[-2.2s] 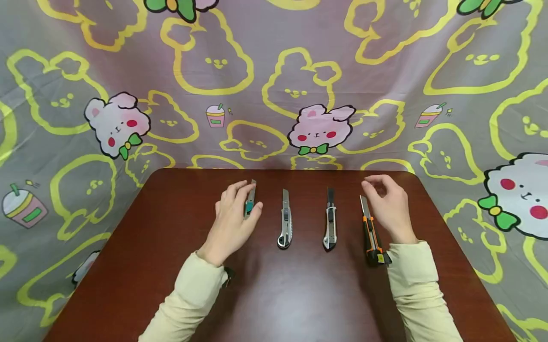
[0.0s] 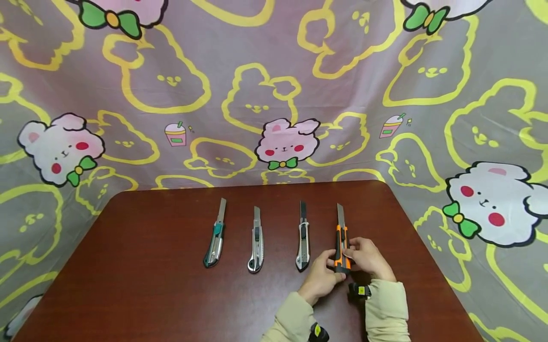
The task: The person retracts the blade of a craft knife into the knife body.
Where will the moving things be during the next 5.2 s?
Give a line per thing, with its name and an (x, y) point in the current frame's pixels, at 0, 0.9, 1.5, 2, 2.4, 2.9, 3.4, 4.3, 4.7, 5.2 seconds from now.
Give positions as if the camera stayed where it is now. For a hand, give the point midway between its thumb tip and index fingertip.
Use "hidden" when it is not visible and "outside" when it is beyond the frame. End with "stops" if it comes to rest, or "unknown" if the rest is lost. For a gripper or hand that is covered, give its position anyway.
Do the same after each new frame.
left hand: (341, 265) (336, 275) (336, 272) (336, 273) (339, 275) (339, 274) stops
right hand: (346, 248) (331, 239) (332, 230) (332, 231) (333, 231) (334, 230) (337, 227) (333, 228) stops

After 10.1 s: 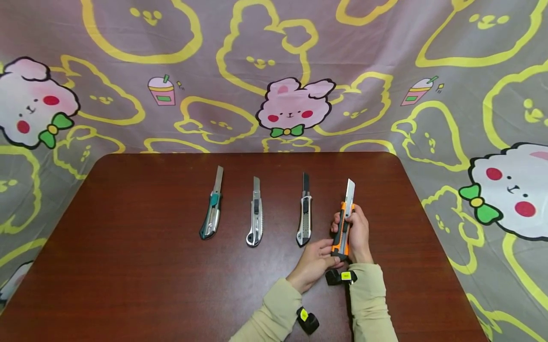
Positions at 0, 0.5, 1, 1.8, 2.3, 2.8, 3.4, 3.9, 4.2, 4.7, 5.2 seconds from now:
right hand: (345, 212) (345, 212) (345, 213) (341, 213) (342, 214) (341, 215) (339, 215) (338, 220) stops

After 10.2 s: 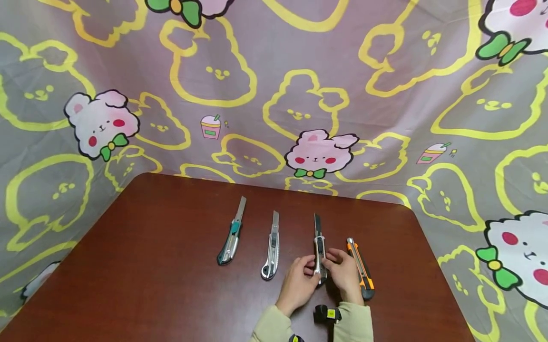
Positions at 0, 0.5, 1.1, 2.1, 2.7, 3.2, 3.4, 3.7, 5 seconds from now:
right hand: (326, 255) (320, 249) (320, 238) stops

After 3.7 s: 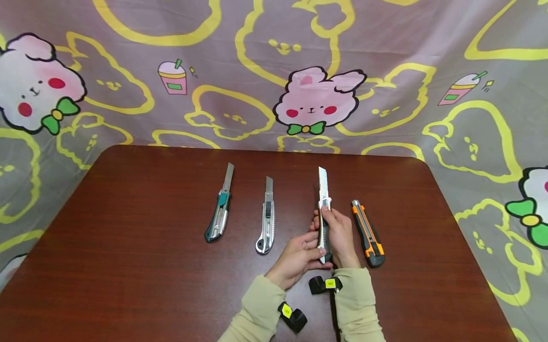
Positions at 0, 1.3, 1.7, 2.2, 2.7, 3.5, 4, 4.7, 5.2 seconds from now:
left hand: (327, 242) (324, 235) (322, 234) (322, 233) stops

